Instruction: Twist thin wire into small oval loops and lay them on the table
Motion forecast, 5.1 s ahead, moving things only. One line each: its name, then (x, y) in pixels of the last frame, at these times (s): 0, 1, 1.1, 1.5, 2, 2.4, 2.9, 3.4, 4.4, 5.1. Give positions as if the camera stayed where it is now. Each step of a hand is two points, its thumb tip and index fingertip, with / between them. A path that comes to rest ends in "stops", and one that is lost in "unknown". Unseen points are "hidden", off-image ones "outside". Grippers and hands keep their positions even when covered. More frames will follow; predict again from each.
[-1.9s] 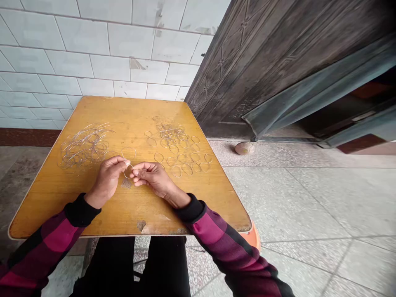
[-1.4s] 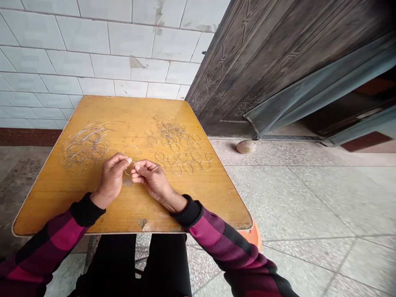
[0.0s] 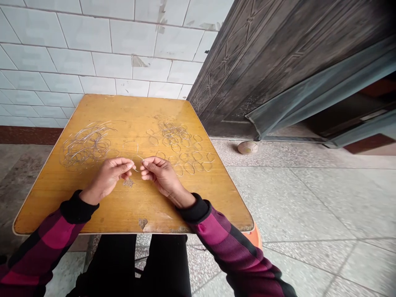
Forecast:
thin silver wire piece: (137, 163) (137, 166) (137, 165) (136, 163) (136, 164) (133, 162) (133, 162) (143, 172) (138, 165) (136, 166)
left hand: (133, 165)/(134, 166) (135, 166)/(135, 168) (135, 165)/(134, 168) (136, 164)/(136, 167) (135, 162)/(134, 166) (132, 162)/(131, 168) (132, 163)/(132, 167) (142, 174)/(140, 182) (137, 168)/(137, 173) (135, 168)/(135, 171)
right hand: (144, 162)/(143, 163) (140, 167)/(140, 169) (140, 167)/(140, 169) (139, 167)/(139, 170) (138, 167)/(139, 171) (135, 170)/(135, 171) (138, 168)/(138, 169) (147, 158)/(146, 162) (141, 166)/(141, 160) (138, 172)/(141, 174)

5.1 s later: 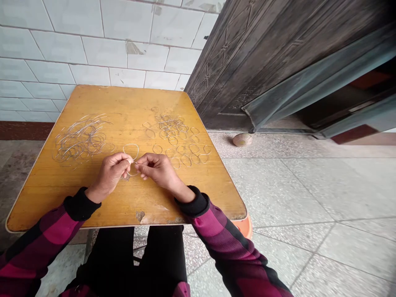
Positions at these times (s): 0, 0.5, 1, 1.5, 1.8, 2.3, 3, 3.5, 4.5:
thin silver wire piece: (132, 159) (133, 159) (133, 160) (133, 161) (132, 162) (132, 160) (132, 161) (133, 159) (140, 133)
left hand: (131, 162)/(131, 165) (133, 160)/(135, 162) (126, 160)/(125, 137) (128, 160)/(131, 154) (126, 161)/(130, 157) (126, 160)/(129, 158) (125, 161)/(130, 159) (125, 159)/(130, 155) (122, 158)/(128, 151)
right hand: (134, 166)/(137, 168) (136, 163)/(139, 165) (139, 163)/(141, 167) (140, 165)/(141, 169) (139, 165)/(141, 170) (138, 164)/(139, 169) (137, 164)/(138, 168) (138, 163)/(140, 166) (144, 135)/(142, 138)

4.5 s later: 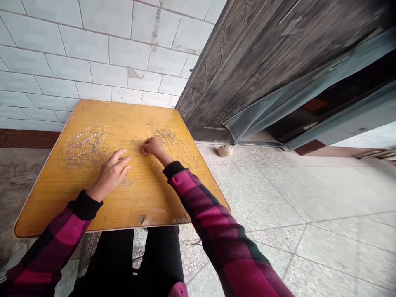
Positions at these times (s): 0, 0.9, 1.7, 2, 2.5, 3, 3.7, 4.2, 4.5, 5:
thin silver wire piece: hidden hidden (95, 158) (87, 159) (79, 144) (132, 158) (141, 165) (140, 154) (137, 166) (138, 161)
left hand: (127, 165)/(131, 160) (95, 179)/(93, 182) (90, 162)/(92, 166) (82, 161)/(82, 162) (69, 142)/(74, 139) (125, 163)/(131, 160) (131, 174)/(141, 170) (137, 170)/(136, 169) (135, 167)/(134, 167) (137, 171)/(135, 176)
right hand: (144, 146)/(142, 148) (136, 171)/(133, 173) (137, 169)/(134, 171) (137, 170)/(133, 171) (137, 170)/(133, 171) (154, 158)/(141, 161) (150, 163)/(145, 165) (142, 165)/(141, 167) (140, 169)/(136, 170) (140, 172)/(133, 172)

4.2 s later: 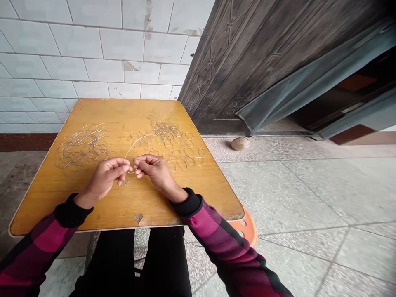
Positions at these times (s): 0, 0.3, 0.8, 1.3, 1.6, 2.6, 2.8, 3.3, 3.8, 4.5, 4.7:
thin silver wire piece: (132, 148) (129, 161) (130, 157) (126, 171) (131, 163) (130, 163) (135, 168) (128, 174) (127, 177) (130, 170) (130, 171)
left hand: (128, 166)/(129, 165) (126, 162)/(127, 163) (128, 167)/(128, 173) (125, 172)/(122, 178) (123, 165)/(125, 164) (129, 162)/(131, 164) (128, 163)/(129, 165) (127, 160)/(124, 161) (123, 160)/(118, 161) (126, 164)/(127, 171) (126, 167)/(128, 174)
right hand: (134, 161)/(134, 163) (132, 164)/(130, 166) (133, 169)/(126, 168) (128, 171)/(125, 168) (137, 160)/(135, 159) (132, 166)/(127, 162) (133, 169)/(126, 163) (127, 177)/(120, 169) (128, 185)/(119, 182) (136, 167)/(130, 157) (138, 172)/(131, 163)

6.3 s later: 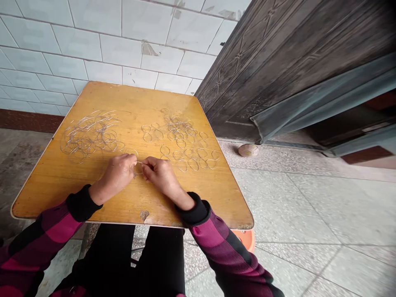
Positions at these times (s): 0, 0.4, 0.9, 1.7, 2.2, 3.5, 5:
left hand: (130, 162)/(132, 170) (130, 161)/(132, 169) (137, 162)/(137, 166) (133, 170)/(138, 155) (133, 166)/(136, 152) (130, 164)/(134, 155) (142, 171)/(137, 176)
right hand: (143, 165)/(143, 172) (143, 163)/(142, 169) (145, 161)/(143, 164) (151, 158)/(147, 159) (151, 157)/(147, 159) (145, 161)/(139, 158) (146, 162)/(140, 165)

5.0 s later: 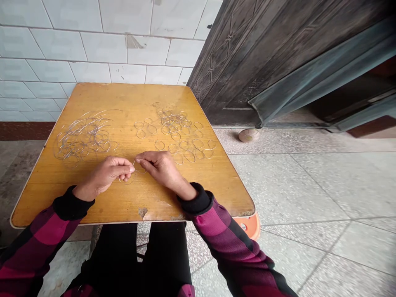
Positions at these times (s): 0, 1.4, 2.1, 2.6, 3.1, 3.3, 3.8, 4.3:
thin silver wire piece: (132, 166) (130, 155) (135, 161) (137, 167) (137, 166) (136, 164) (128, 150) (129, 149)
left hand: (135, 169)/(131, 175) (130, 156)/(129, 162) (133, 161)/(133, 167) (137, 168)/(136, 175) (137, 168)/(136, 175) (136, 164)/(135, 170) (127, 152)/(124, 158) (127, 152)/(125, 157)
right hand: (138, 160)/(133, 164) (131, 160)/(132, 162) (133, 157)/(134, 154) (139, 153)/(136, 161) (140, 149)/(137, 159) (141, 145)/(137, 155) (117, 166)/(121, 172) (123, 163)/(126, 164)

